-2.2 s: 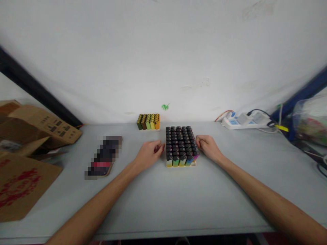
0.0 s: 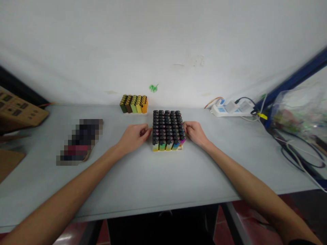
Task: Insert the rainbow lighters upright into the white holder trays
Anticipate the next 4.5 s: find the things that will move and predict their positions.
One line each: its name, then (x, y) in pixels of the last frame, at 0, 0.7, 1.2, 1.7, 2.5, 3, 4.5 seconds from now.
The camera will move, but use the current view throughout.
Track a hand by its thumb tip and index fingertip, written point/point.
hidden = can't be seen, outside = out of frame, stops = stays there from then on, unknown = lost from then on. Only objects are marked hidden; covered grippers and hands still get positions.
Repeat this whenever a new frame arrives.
right hand: (189, 130)/(187, 132) (188, 130)/(186, 132) (188, 130)/(186, 132) (187, 130)/(185, 133) (187, 130)/(183, 133) (187, 130)/(181, 134) (187, 127)/(185, 130)

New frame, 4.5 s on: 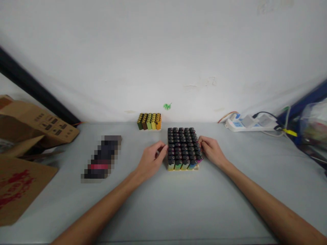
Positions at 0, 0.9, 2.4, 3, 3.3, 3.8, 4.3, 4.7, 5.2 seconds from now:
white lighter holder tray: (182, 136) (184, 139) (204, 155) (201, 155) stops
white lighter holder tray: (184, 165) (185, 164) (164, 144) stops
bunch of rainbow lighters: (182, 133) (182, 136) (204, 148) (209, 148) (210, 148) (210, 149) (211, 150) (211, 151) (214, 154)
left hand: (168, 147)/(166, 154) (181, 167)/(179, 144) (165, 148)/(163, 128) (216, 169)/(206, 137) (212, 166)/(208, 139) (213, 164)/(198, 130) (211, 165)/(198, 133) (210, 167)/(199, 133) (210, 168)/(199, 134)
right hand: (202, 145)/(200, 149) (168, 135)/(162, 132) (195, 142)/(196, 133) (201, 130)/(198, 136) (203, 131)/(199, 139) (201, 137)/(193, 132) (208, 140)/(200, 138) (213, 134)/(206, 138) (213, 136)/(204, 133)

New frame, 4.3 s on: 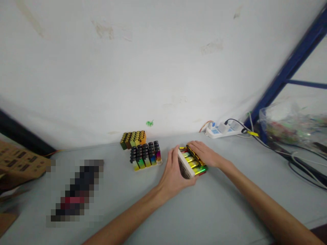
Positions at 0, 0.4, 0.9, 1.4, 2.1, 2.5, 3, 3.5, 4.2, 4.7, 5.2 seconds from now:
bunch of rainbow lighters: (195, 161) (195, 162) (197, 164) (195, 163) (198, 162) (197, 162) (204, 153) (201, 159) (207, 154) (210, 153) (211, 157)
left hand: (195, 176)/(180, 145) (195, 179)/(180, 146) (195, 179)/(181, 146) (196, 178)/(179, 146) (194, 178)/(180, 147) (194, 179)/(180, 146) (196, 180)/(180, 146) (197, 181)/(181, 146) (198, 182)/(180, 146) (195, 181)/(179, 147) (198, 183)/(180, 148)
right hand: (191, 151)/(185, 150) (194, 145)/(190, 149) (192, 147)/(185, 144) (188, 158)/(180, 154) (197, 151)/(188, 146) (192, 153)/(184, 146) (186, 162)/(177, 155) (196, 153)/(188, 148) (185, 168)/(175, 157) (192, 162)/(182, 156) (184, 173)/(175, 159)

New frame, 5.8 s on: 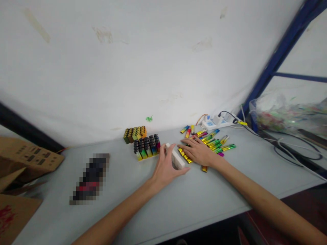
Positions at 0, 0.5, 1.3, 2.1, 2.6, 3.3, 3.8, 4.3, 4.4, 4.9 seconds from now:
white lighter holder tray: (177, 157) (167, 178) (172, 165) (171, 153) (174, 148) (172, 140) stops
white lighter holder tray: (149, 154) (149, 154) (149, 154) (149, 154) (149, 154) (150, 152) (142, 155) (149, 160) (152, 160) (170, 153)
bunch of rainbow lighters: (207, 144) (207, 146) (208, 148) (209, 151) (212, 150) stops
left hand: (187, 169)/(175, 145) (166, 198)/(163, 169) (165, 176)/(170, 169) (172, 165)/(173, 164) (176, 157)/(178, 156) (158, 152)/(155, 143) (144, 160)/(130, 143) (145, 163)/(131, 144) (147, 165)/(134, 144) (181, 161)/(169, 136)
right hand: (185, 152)/(178, 147) (188, 144)/(183, 141) (183, 139)/(180, 133) (190, 140)/(191, 137) (187, 150)/(185, 144) (186, 145)/(183, 141) (136, 160)/(133, 140) (134, 156)/(140, 145) (136, 151)/(145, 143) (171, 131)/(173, 136)

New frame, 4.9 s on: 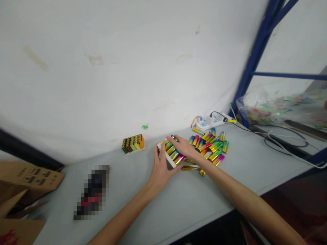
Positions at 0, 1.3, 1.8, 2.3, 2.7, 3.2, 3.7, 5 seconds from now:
white lighter holder tray: (168, 157) (182, 157) stops
left hand: (179, 164)/(165, 141) (191, 167)/(177, 142) stops
right hand: (166, 136)/(169, 140) (178, 147)/(177, 147) (184, 141)/(185, 145) (191, 138)/(191, 144) (191, 137)/(194, 144) (179, 151)/(175, 149) (182, 149)/(178, 148) (180, 154)/(176, 153)

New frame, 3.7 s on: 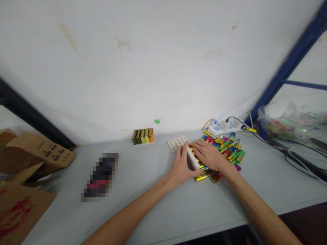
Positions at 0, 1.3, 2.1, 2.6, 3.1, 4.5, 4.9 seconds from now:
white lighter holder tray: (193, 159) (194, 160) (190, 161) (163, 165) (164, 170) (161, 154) (152, 150)
left hand: (201, 172)/(188, 142) (200, 171)/(188, 141) (197, 173)/(187, 144) (172, 175)/(164, 155) (155, 185)/(157, 167) (158, 164)/(156, 153) (165, 154)/(166, 142)
right hand: (193, 149)/(188, 148) (190, 154)/(186, 153) (187, 159)/(182, 155) (187, 156)/(182, 152) (199, 150)/(196, 147) (191, 145)/(193, 148) (190, 146)/(193, 150)

